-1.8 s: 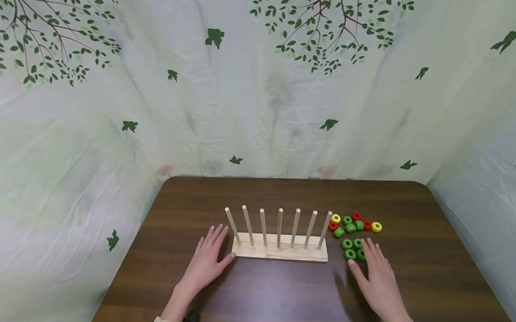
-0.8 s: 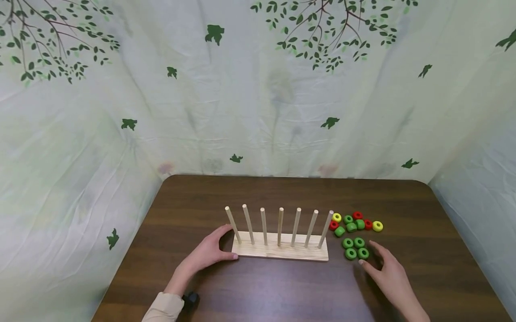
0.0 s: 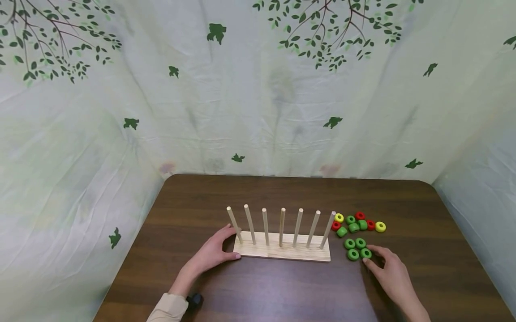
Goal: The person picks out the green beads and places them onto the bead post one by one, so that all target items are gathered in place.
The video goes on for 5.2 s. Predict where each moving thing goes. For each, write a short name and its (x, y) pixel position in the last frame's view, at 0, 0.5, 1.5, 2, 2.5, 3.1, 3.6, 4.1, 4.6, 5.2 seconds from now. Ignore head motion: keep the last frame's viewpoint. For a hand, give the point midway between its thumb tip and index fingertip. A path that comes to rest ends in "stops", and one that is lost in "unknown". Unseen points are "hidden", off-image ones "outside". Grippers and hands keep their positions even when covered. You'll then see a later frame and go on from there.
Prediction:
green wooden bead: (366, 254) (366, 254) (363, 254) (346, 254) (326, 253) (300, 247) (281, 241) (267, 232) (248, 215) (236, 203)
right hand: (357, 253) (356, 254) (354, 251) (336, 252) (317, 253) (292, 248) (273, 244) (259, 234) (241, 219) (228, 205)

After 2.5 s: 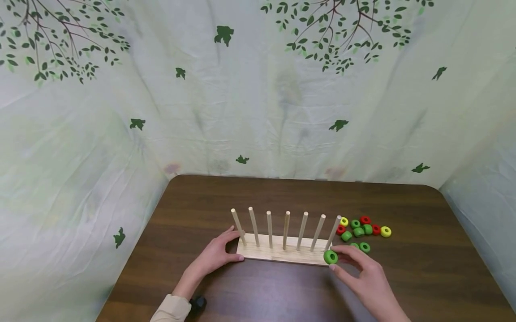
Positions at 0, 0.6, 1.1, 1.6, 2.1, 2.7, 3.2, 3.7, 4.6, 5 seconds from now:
green wooden bead: (331, 257) (305, 250) (286, 244) (271, 234) (252, 217) (241, 205) (233, 208) (233, 211) (245, 243) (245, 243)
right hand: (322, 257) (297, 251) (278, 247) (264, 236) (246, 221) (233, 206) (226, 210) (226, 214) (234, 213) (246, 229)

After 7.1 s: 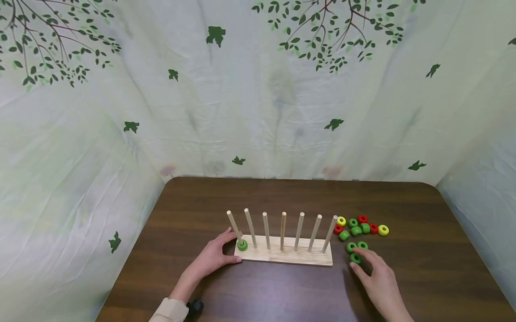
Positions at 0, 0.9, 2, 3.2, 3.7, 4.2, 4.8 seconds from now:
green wooden bead: (355, 259) (355, 260) (354, 262) (313, 262) (296, 265) (271, 264) (250, 247)
right hand: (343, 255) (345, 255) (343, 260) (303, 266) (286, 268) (261, 267) (241, 251)

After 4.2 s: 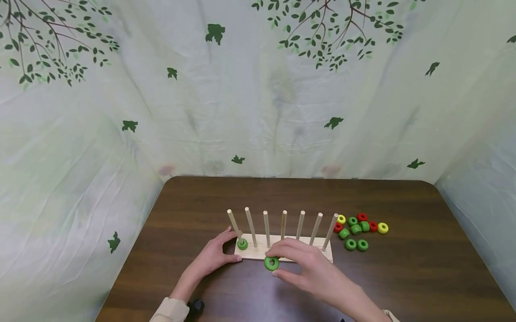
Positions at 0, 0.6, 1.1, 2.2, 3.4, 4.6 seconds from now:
green wooden bead: (272, 263) (251, 246) (241, 223) (229, 207) (241, 241) (241, 241)
right hand: (262, 266) (242, 249) (233, 226) (221, 211) (223, 210) (254, 254)

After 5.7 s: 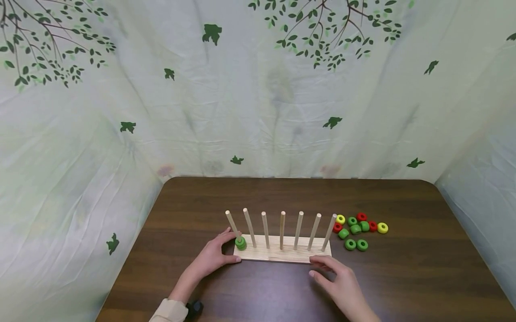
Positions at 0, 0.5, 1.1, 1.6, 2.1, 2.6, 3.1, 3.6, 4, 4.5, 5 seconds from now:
green wooden bead: (362, 245) (362, 245) (362, 245) (362, 245) (363, 244) (364, 244) (364, 247) (360, 247) (353, 249) (343, 251) (330, 248)
right hand: (302, 266) (324, 258) (346, 245) (353, 241) (354, 242) (354, 243) (355, 245) (352, 246) (344, 250) (335, 253) (322, 250)

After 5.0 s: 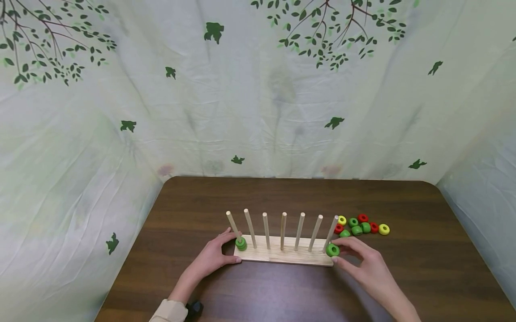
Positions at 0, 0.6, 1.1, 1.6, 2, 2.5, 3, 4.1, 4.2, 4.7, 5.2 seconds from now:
green wooden bead: (332, 250) (316, 251) (301, 249) (285, 246) (272, 241) (255, 228) (242, 212) (228, 212) (229, 213) (235, 231) (239, 238)
right hand: (324, 252) (308, 254) (294, 252) (278, 249) (264, 245) (247, 233) (234, 216) (220, 216) (220, 217) (222, 214) (228, 220)

